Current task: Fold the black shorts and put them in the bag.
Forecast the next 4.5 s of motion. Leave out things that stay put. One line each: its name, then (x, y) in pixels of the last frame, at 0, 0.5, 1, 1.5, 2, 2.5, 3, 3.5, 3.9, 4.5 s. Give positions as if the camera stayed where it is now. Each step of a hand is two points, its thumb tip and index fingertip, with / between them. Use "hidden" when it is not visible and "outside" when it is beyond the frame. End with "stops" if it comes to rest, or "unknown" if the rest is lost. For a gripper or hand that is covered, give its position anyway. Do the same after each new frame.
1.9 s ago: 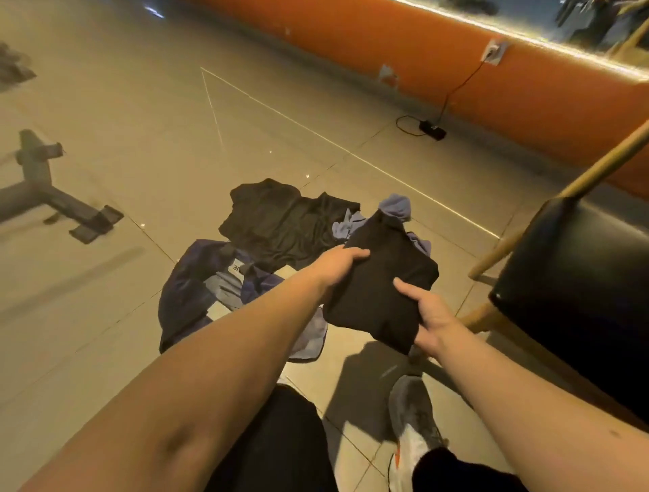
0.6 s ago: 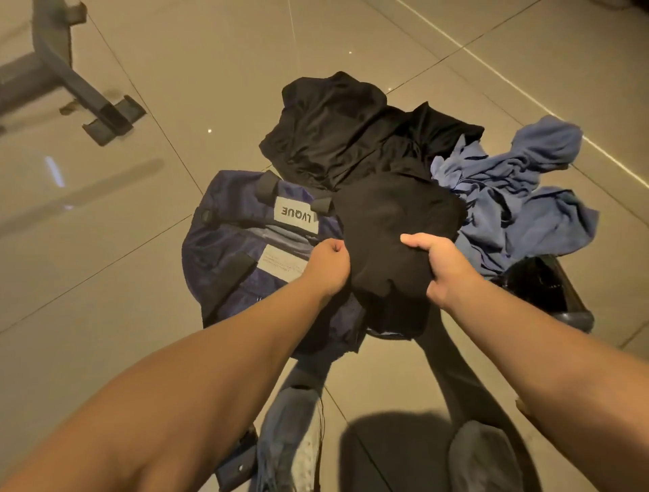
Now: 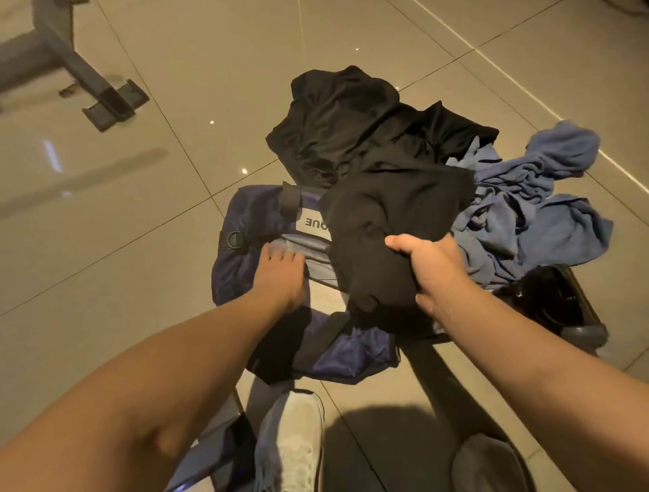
folded black garment: (390, 243) (360, 271) (395, 221) (381, 231) (318, 241) (328, 267) (331, 272) (321, 294) (320, 283) (305, 293)
navy duffel bag: (299, 282) (295, 291) (322, 281) (321, 286) (319, 292) (329, 297) (330, 297) (327, 294) (325, 294) (320, 293)
left hand: (303, 280)/(299, 255) (278, 291)/(278, 281) (322, 294)/(312, 307) (309, 286)/(306, 279) (291, 290)/(292, 298) (268, 271)/(269, 246) (275, 245)/(272, 240) (265, 211)/(267, 230) (278, 242)/(267, 233) (303, 332)/(278, 332)
right hand: (387, 241)/(404, 221) (376, 280)/(391, 261) (420, 221)/(429, 195) (401, 209)/(415, 190) (324, 258)/(343, 236) (345, 284)/(358, 261) (345, 292)/(353, 265) (333, 311)/(332, 302) (305, 284)/(323, 274) (319, 312)/(328, 292)

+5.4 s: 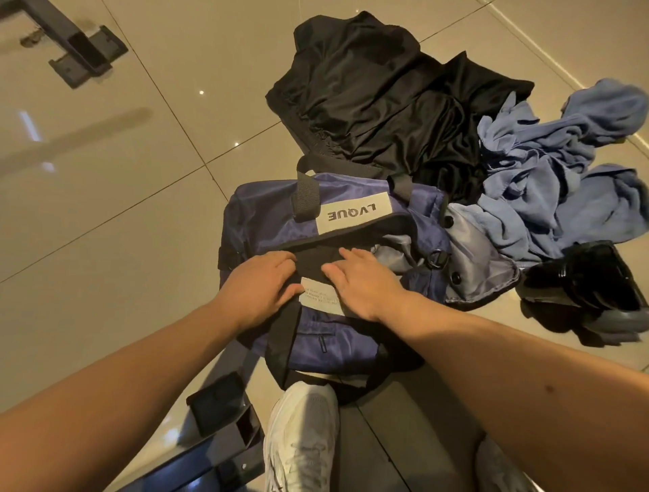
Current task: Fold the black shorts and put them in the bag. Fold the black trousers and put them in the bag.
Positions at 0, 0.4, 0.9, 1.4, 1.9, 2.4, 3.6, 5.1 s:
folded black garment: (319, 261) (354, 253) (354, 253) (354, 253) (354, 253) (354, 253) hidden hidden
black drawstring shorts: (357, 93) (357, 93) (357, 93) (357, 93) (384, 74) (433, 43) hidden hidden
navy duffel bag: (333, 276) (429, 282) hidden hidden hidden hidden hidden hidden
left hand: (302, 286)/(292, 270) (333, 275)/(333, 256) (399, 160)/(390, 156) (355, 134)/(342, 118) outside/(384, 14) outside unknown
right hand: (326, 269)/(327, 265) (419, 262)/(404, 256) (477, 168)/(468, 161) (396, 145)/(398, 121) (421, 58)/(415, 78) outside unknown

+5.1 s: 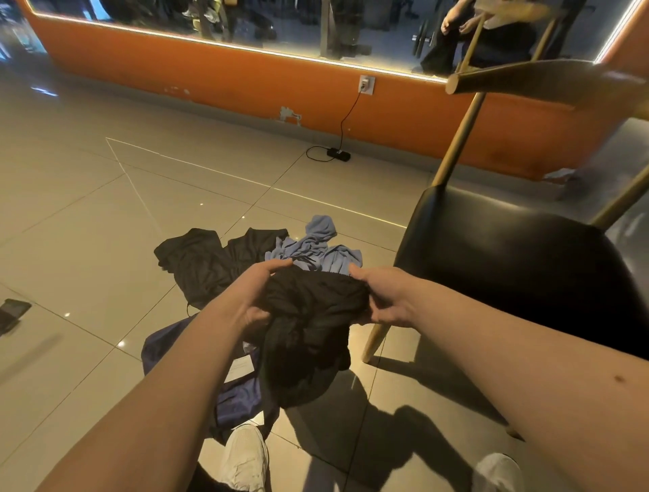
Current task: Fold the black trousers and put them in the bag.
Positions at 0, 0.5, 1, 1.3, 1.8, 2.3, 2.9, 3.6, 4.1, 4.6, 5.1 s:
black drawstring shorts: (307, 327) (321, 338) (331, 314) (310, 321) (303, 334) (310, 296) (311, 274) (319, 308) (303, 323) (310, 327) (309, 304)
left hand: (297, 265)/(306, 275) (276, 265)/(281, 265) (295, 292)/(299, 300) (271, 270)/(271, 284) (276, 253)/(282, 271) (293, 263)/(269, 258) (233, 291)/(240, 279) (265, 261)/(276, 272) (273, 272)/(285, 268) (255, 257)/(252, 271) (291, 249)/(304, 258)
right hand: (345, 268)/(338, 283) (325, 268)/(319, 268) (337, 258)/(322, 267) (357, 268)/(358, 281) (300, 307)/(314, 283) (329, 259)/(338, 272) (374, 244)/(370, 247) (343, 241)/(344, 252) (317, 310)/(325, 274) (337, 266)/(329, 271) (324, 247)/(324, 241)

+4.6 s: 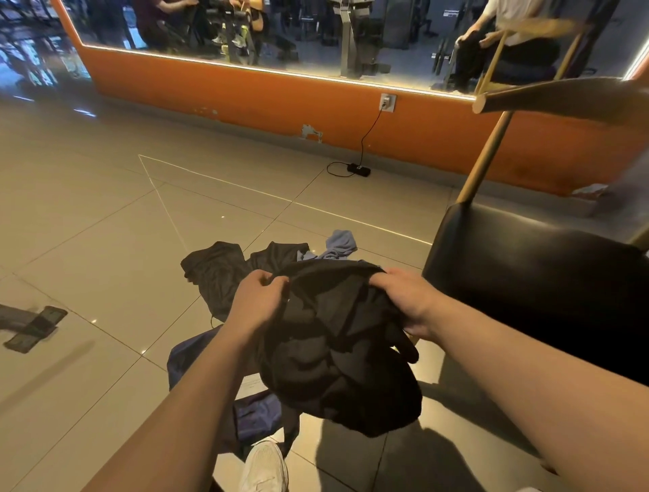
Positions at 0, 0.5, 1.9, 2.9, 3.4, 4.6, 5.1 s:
black drawstring shorts: (337, 345) (336, 322) (326, 317) (321, 305) (331, 329) (328, 304) (301, 267)
left hand: (284, 274)/(281, 288) (322, 268)/(332, 275) (275, 262)/(274, 272) (287, 284)/(293, 284) (292, 294)/(299, 305) (285, 163)/(291, 170) (155, 174)/(168, 182)
right hand: (366, 284)/(357, 289) (353, 266)/(353, 260) (373, 303)/(366, 304) (357, 349)/(355, 321) (325, 260)/(320, 268) (376, 295)/(381, 271) (400, 203)/(401, 217)

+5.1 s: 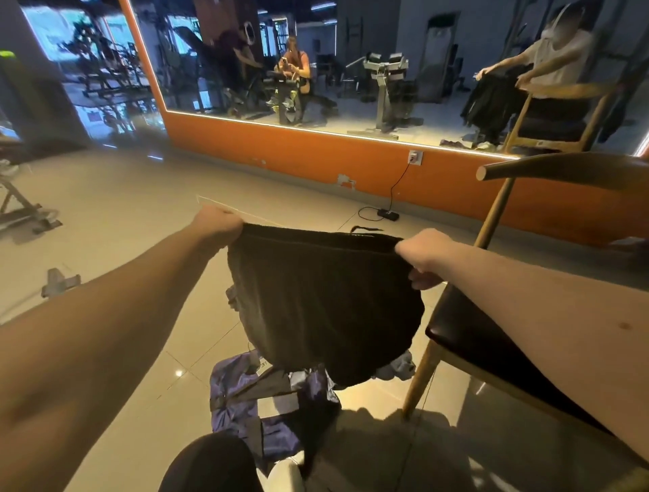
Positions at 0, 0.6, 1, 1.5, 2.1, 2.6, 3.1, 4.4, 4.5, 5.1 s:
black drawstring shorts: (327, 299) (310, 317) (300, 309) (319, 316) (333, 299) (376, 325) (527, 330) (573, 349) (575, 346) (573, 337)
left hand: (234, 230)/(239, 234) (242, 236)/(250, 244) (216, 240)/(221, 251) (284, 257)/(271, 252) (257, 222)/(259, 216) (315, 198)/(302, 197) (433, 226)/(429, 220) (520, 267)/(511, 241) (529, 271)/(523, 252) (524, 336)/(516, 323)
right hand: (402, 256)/(403, 266) (361, 254)/(361, 248) (392, 254)/(381, 257) (389, 246)/(393, 265) (403, 246)/(396, 245) (471, 221)/(465, 230) (632, 267)/(621, 275) (648, 301)/outside outside outside

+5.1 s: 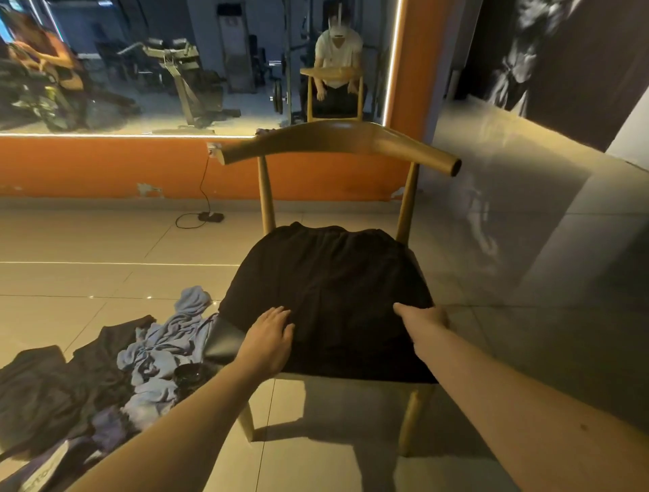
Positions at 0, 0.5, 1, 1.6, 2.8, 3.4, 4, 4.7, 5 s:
black drawstring shorts: (333, 302) (330, 303) (328, 304) (332, 310) (332, 310) (266, 311) (255, 320) (268, 310) (276, 316)
left hand: (291, 321)/(289, 307) (304, 325)/(306, 294) (298, 321)/(303, 312) (341, 332)/(335, 313) (379, 327)/(380, 326) (273, 311)/(282, 314) (219, 332)/(219, 345) (248, 337)/(244, 316) (254, 292)/(246, 287)
right hand: (394, 304)/(420, 313) (376, 305)/(406, 316) (401, 302)/(423, 305) (431, 311)/(463, 308) (400, 300)/(398, 277) (276, 269)/(274, 232) (216, 272)/(220, 276) (255, 341)/(255, 328) (307, 254)/(301, 249)

